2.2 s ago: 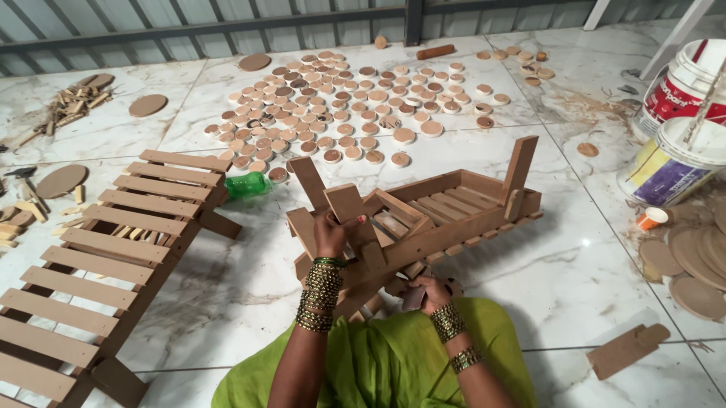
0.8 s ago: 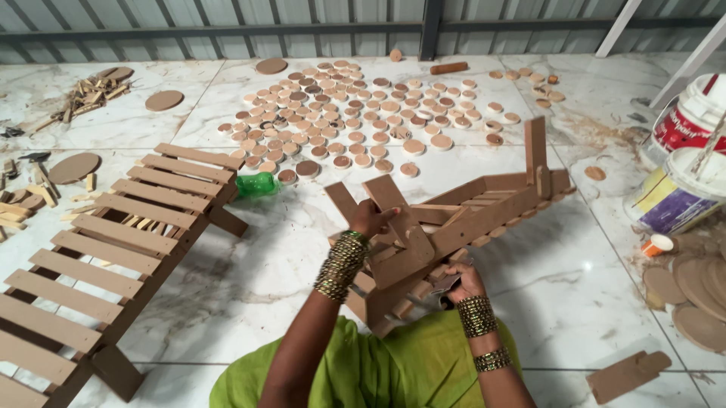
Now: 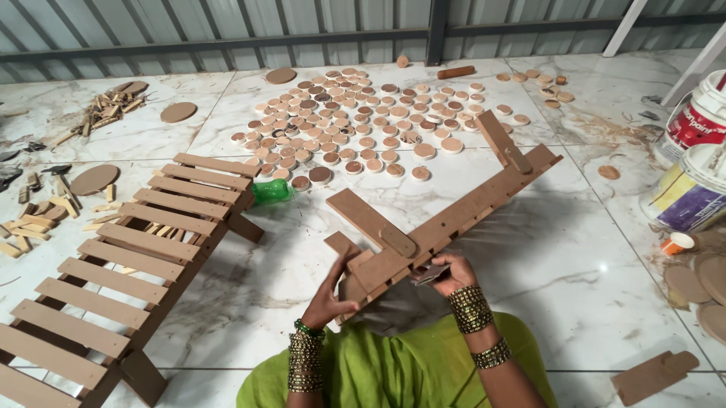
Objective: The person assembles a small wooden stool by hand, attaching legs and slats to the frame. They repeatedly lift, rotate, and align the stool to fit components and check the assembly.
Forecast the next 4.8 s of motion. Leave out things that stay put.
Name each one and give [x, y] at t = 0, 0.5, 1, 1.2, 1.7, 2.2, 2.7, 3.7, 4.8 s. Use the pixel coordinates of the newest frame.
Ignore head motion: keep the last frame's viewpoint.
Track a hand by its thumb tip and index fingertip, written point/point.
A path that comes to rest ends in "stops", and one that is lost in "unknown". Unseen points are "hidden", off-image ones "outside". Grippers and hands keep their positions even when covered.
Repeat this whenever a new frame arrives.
slatted wooden stool: [437, 232] [425, 230] [420, 226] [416, 227] [442, 244] [438, 239] [447, 249] [449, 258] [452, 262]
small brown sandpaper piece: [431, 273] [423, 273] hidden hidden hidden hidden hidden [576, 293] hidden
left hand: [362, 308]/[347, 244] [350, 298]/[329, 249] [342, 296]/[324, 245] [338, 295]/[322, 244] [333, 285]/[324, 240] [325, 253]/[324, 219] [323, 248]/[329, 214] [336, 275]/[332, 252] [337, 259]/[336, 247]
right hand: [434, 255]/[434, 252] [425, 257]/[418, 242] [466, 195]/[444, 166] [453, 197]/[433, 177] [478, 230]/[468, 204] [464, 219]/[463, 196] [467, 233]/[470, 211] [565, 276]/[566, 258] [567, 285]/[565, 270]

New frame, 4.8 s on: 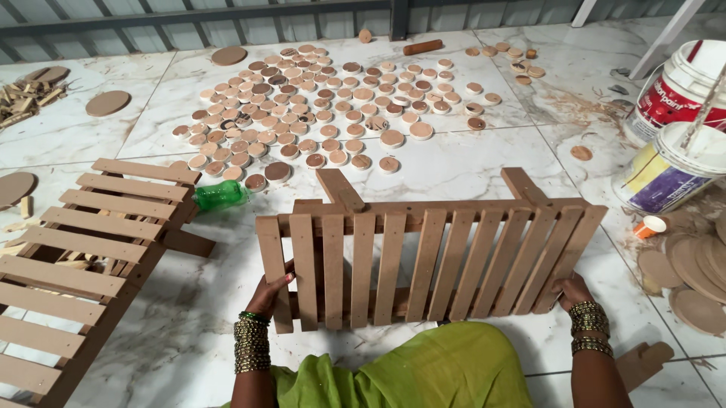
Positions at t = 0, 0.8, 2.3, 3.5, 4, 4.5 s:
slatted wooden stool: [425, 263] [419, 235] [410, 248] [399, 218] [395, 226] [394, 232]
left hand: [297, 271]/[297, 254] [307, 219]/[308, 228] [283, 242]/[298, 253] [265, 216]/[256, 237] [255, 230]/[249, 250] [245, 245]/[243, 263]
right hand: [545, 277]/[542, 261] [540, 258]/[539, 266] [535, 274]/[535, 280] [538, 222]/[544, 214] [535, 232]/[540, 224] [489, 222]/[492, 202]

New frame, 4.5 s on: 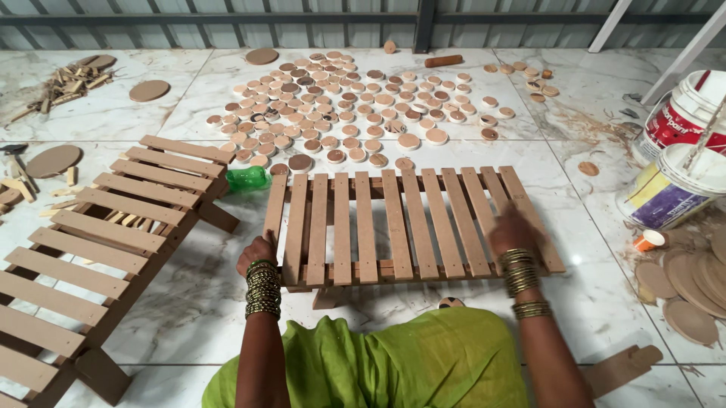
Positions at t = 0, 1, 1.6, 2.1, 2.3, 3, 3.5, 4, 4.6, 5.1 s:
slatted wooden stool: [406, 224] [417, 231] [426, 230] [422, 235] [421, 234] [428, 241] [422, 241] [425, 238] stops
left hand: [270, 223]/[265, 241] [275, 234]/[275, 246] [279, 236]/[280, 243] [282, 249]/[293, 257] [266, 251]/[284, 254] [312, 277]/[284, 263] [312, 276]/[291, 252] [311, 273]/[286, 253] [335, 285]/[321, 254] [332, 282]/[318, 250]
right hand: [495, 223]/[500, 205] [313, 223]/[317, 192] [303, 211]/[316, 178] [297, 276]/[302, 240] [300, 289]/[297, 253] [288, 215]/[293, 190] [294, 239]/[298, 208] [306, 259]/[307, 227] [323, 195]/[328, 173] [346, 202]/[352, 176]

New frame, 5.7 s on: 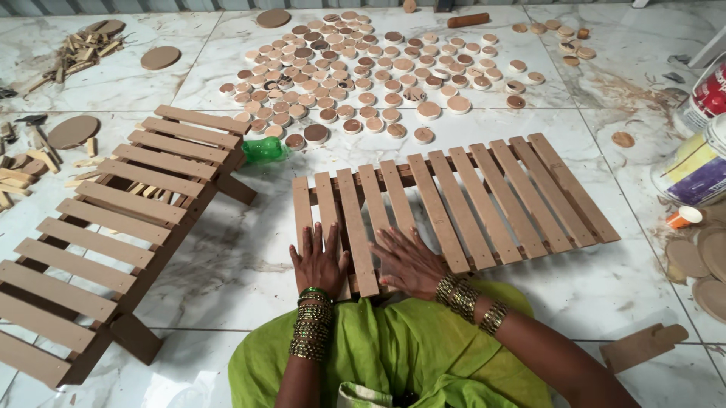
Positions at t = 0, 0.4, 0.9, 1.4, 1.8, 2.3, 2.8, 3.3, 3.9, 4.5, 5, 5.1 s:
left hand: [347, 254]/[334, 223] [346, 258]/[333, 227] [348, 260]/[334, 228] [347, 255]/[334, 225] [346, 253]/[333, 223] [347, 260]/[334, 228] [346, 264]/[333, 231] [345, 257]/[332, 227] [342, 260]/[330, 228] [340, 267]/[327, 235] [342, 261]/[329, 228] [343, 259]/[330, 227]
right hand: [380, 280]/[373, 241] [368, 180]/[375, 152] [398, 156]/[405, 134] [425, 224]/[426, 193] [440, 262]/[440, 227] [420, 186]/[423, 161] [448, 153]/[457, 133] [472, 213]/[477, 185] [486, 221]/[492, 191] [480, 152]/[494, 135] [518, 174]/[541, 157] [530, 187]/[553, 169]

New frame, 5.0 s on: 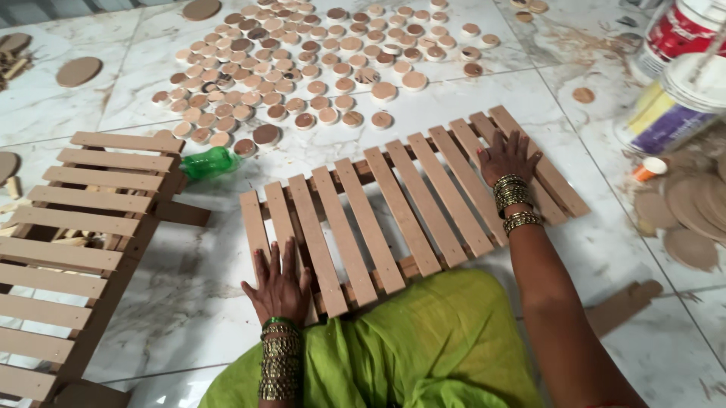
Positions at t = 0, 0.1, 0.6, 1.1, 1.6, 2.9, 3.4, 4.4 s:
slatted wooden stool: [408, 210] [407, 209] [403, 202] [395, 206] [393, 209] [463, 149] [492, 144] [493, 149]
small brown sandpaper piece: hidden hidden hidden hidden hidden [483, 277] [499, 283] [503, 292]
left hand: [308, 271]/[289, 238] [309, 269]/[290, 237] [310, 263]/[291, 233] [310, 265]/[288, 235] [290, 269]/[247, 239] [407, 216]/[377, 215] [470, 221]/[427, 222] [425, 205]/[383, 174]
right hand: [479, 148]/[500, 126] [493, 160]/[513, 137] [470, 203]/[488, 179] [376, 244]/[382, 208] [395, 256]/[397, 222] [485, 238]/[483, 222] [509, 247]/[504, 240] [520, 262]/[514, 252]

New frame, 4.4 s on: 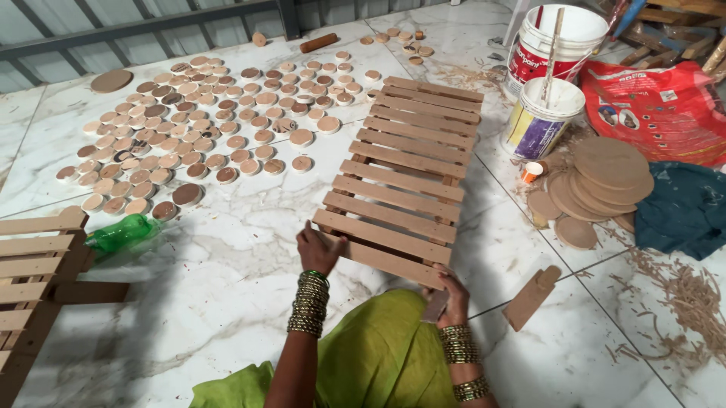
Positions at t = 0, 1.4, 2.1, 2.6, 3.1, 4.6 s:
slatted wooden stool: [408, 176] [494, 180] [483, 175] [385, 229] [358, 266] [358, 266]
slatted wooden stool: [28, 289] [28, 289] [28, 289] [28, 289] outside [286, 263]
small brown sandpaper piece: [434, 306] [552, 300] [492, 293] hidden hidden [371, 285]
left hand: [349, 237]/[304, 215] [116, 313]/[126, 301] [24, 394]/[38, 388] outside outside [277, 316]/[281, 313]
right hand: [443, 274]/[437, 266] [576, 266]/[573, 260] [490, 248]/[480, 266] outside outside [349, 254]/[350, 247]

